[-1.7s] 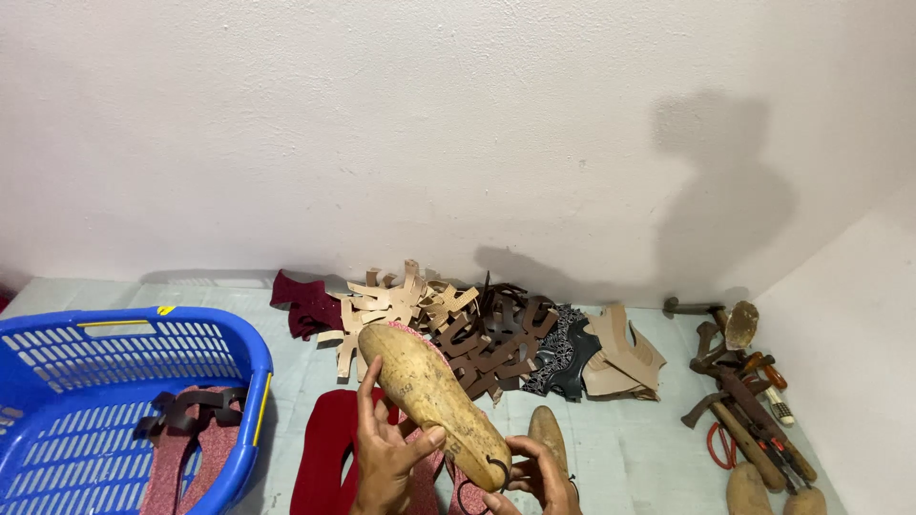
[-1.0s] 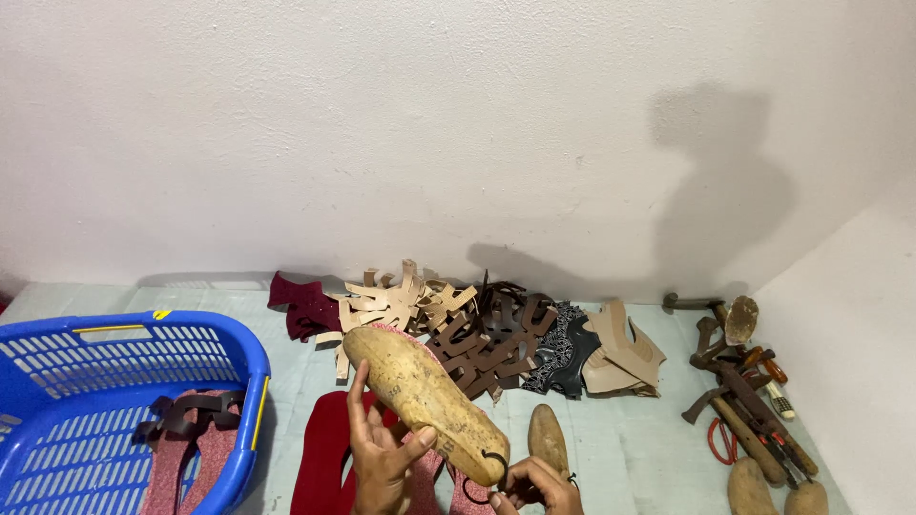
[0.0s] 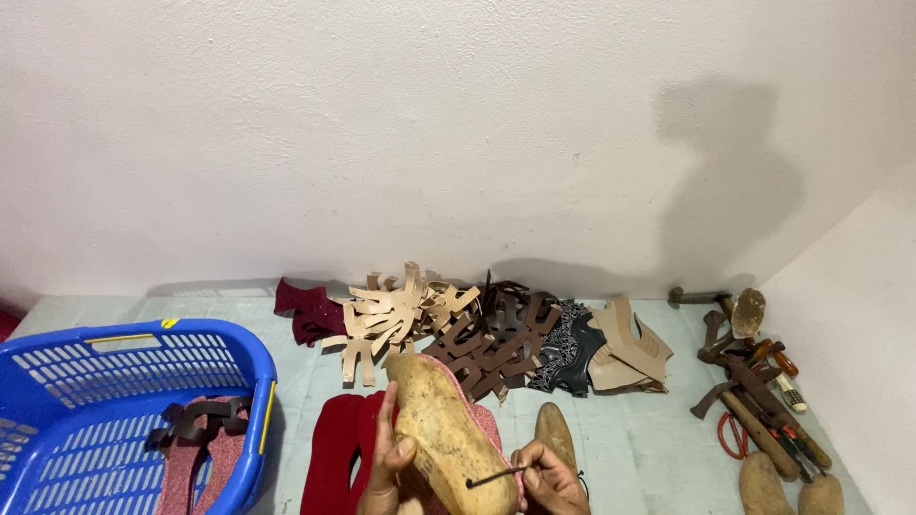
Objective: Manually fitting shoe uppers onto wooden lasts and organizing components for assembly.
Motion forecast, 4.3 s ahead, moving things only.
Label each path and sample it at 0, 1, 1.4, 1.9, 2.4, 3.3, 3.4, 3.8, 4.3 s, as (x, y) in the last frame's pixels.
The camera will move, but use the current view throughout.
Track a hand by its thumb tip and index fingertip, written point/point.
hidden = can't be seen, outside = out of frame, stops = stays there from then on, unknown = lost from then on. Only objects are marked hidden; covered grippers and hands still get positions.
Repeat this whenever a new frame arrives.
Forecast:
wooden shoe last with pink insole and black cord: (449, 441) (427, 445) (436, 445) (460, 437) (457, 432) (442, 436) (444, 439) (445, 444) (460, 457)
dark brown H-shaped leather upper: hidden hidden hidden (506, 350) (497, 345) (513, 356) (514, 361) (536, 375) (491, 398)
left hand: (411, 438)/(396, 389) (428, 458)/(386, 393) (429, 455)/(402, 412) (455, 450)/(435, 413) (446, 433)/(434, 410) (417, 445)/(416, 407) (423, 446)/(413, 408) (441, 469)/(416, 407) (455, 463)/(387, 395)
right hand: (526, 471)/(524, 469) (542, 443)/(541, 446) (525, 423)/(527, 427) (494, 371)/(497, 367) (485, 359)/(487, 332) (504, 369)/(506, 362) (509, 372)/(509, 369) (532, 379)/(535, 370) (478, 408)/(508, 389)

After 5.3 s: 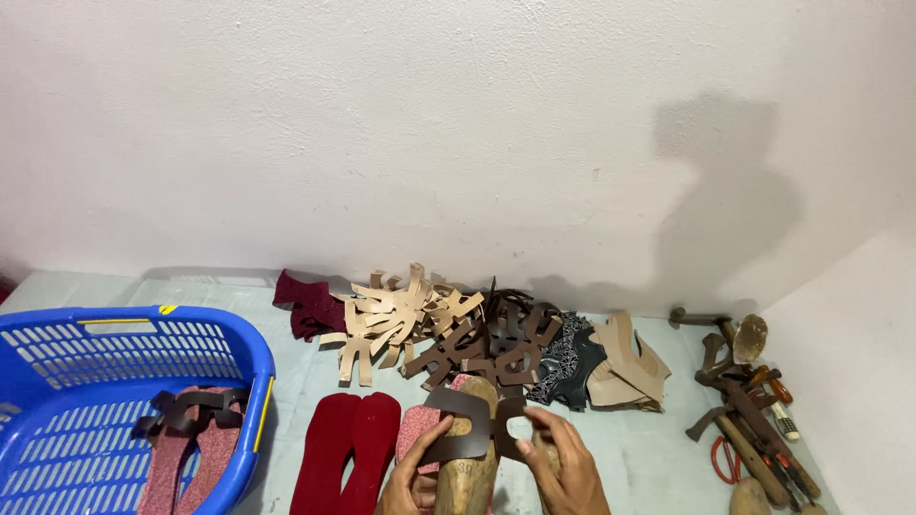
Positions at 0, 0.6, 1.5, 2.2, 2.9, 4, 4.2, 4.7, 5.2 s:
wooden shoe last with pink insole and black cord: (467, 469) (482, 478) (485, 481) (481, 476) (480, 475) (490, 487) stops
dark brown H-shaped leather upper: (491, 428) (492, 445) (497, 448) (501, 445) (498, 444) (497, 462) stops
left hand: (459, 499)/(442, 418) (461, 499)/(425, 402) (465, 495)/(436, 408) (474, 501)/(438, 398) (478, 493)/(465, 426) (468, 443)/(474, 440) (467, 444)/(471, 445) (483, 457)/(477, 454) (485, 449)/(469, 431)
right hand: (519, 442)/(526, 421) (507, 445)/(514, 420) (509, 448)/(513, 423) (514, 445)/(518, 419) (509, 442)/(518, 415) (508, 459)/(510, 423) stops

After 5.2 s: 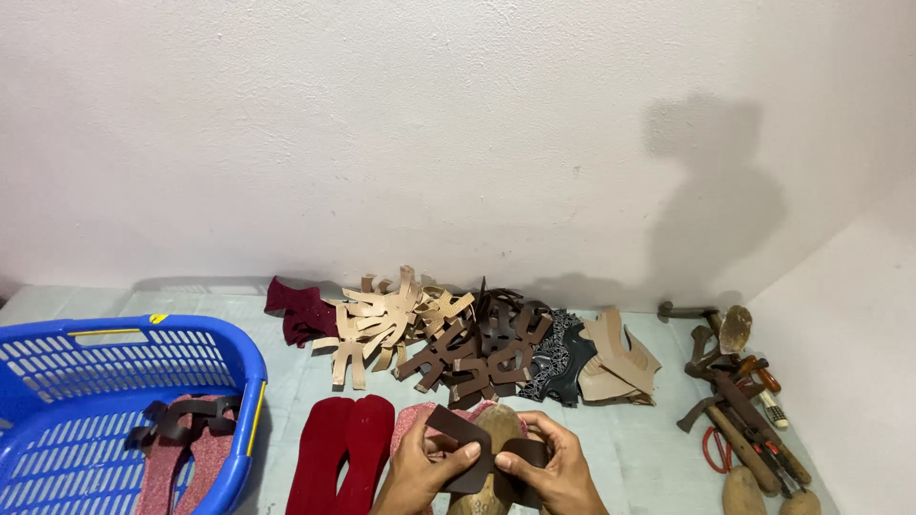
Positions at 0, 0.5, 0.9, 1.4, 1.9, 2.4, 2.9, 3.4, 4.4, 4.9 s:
wooden shoe last with pink insole and black cord: (485, 485) (487, 488) (485, 491) (487, 496) (485, 487) (478, 492) (482, 505) (477, 505) (479, 481) (473, 492)
dark brown H-shaped leather upper: (490, 458) (489, 455) (488, 462) (493, 471) (492, 476) (502, 495) (512, 513) (505, 514) (482, 467) (475, 476)
left hand: (474, 448)/(459, 430) (471, 452)/(457, 417) (493, 464)/(464, 422) (489, 476)/(472, 451) (473, 461)/(463, 438) (460, 494)/(455, 461) (456, 505)/(460, 480) (463, 506)/(459, 477) (452, 453)/(456, 446) (469, 469)/(471, 453)
right hand: (498, 454)/(502, 422) (498, 456)/(502, 424) (494, 461)/(496, 428) (495, 476)/(497, 436) (514, 460)/(525, 433) (534, 452)/(532, 454) (521, 473)/(529, 476) (505, 482)/(496, 463) (468, 509)/(493, 423) (463, 487)/(485, 430)

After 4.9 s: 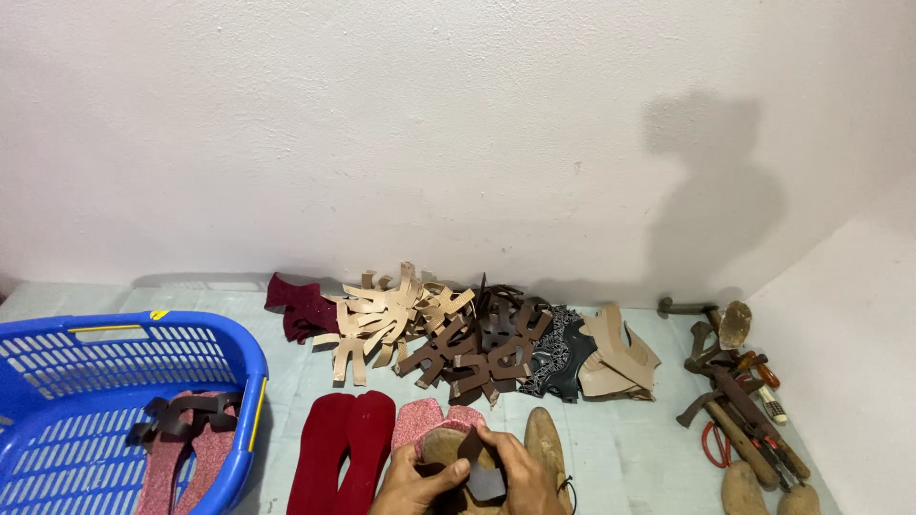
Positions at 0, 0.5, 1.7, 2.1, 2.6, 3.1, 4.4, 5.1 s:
wooden shoe last with pink insole and black cord: (472, 486) (482, 476) (478, 505) (482, 503) outside (472, 479) (476, 456) (475, 404)
dark brown H-shaped leather upper: (474, 471) (476, 459) (468, 510) (465, 496) (460, 480) (457, 465) (440, 448) (425, 434)
left hand: (468, 464)/(471, 449) (459, 461)/(459, 436) (436, 499)/(450, 490) (441, 507)/outside outside (442, 470)/(440, 446) (436, 426)/(436, 414) (401, 402)/(419, 407)
right hand: (463, 481)/(484, 426) (480, 496)/(502, 409) (523, 477)/(525, 479) (523, 506)/(521, 506) (504, 502)/(495, 492) (492, 486)/(501, 431) (481, 472)/(502, 414) (461, 471)/(469, 466)

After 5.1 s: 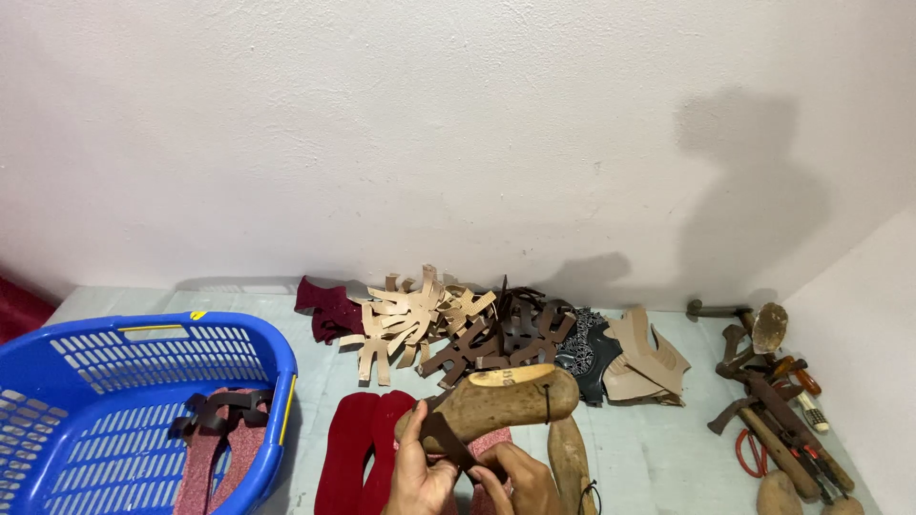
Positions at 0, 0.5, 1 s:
wooden shoe last with pink insole and black cord: (491, 405) (498, 415) (508, 430)
right hand: (477, 472)/(485, 467) (488, 462)/(493, 449) (494, 462)/(500, 439)

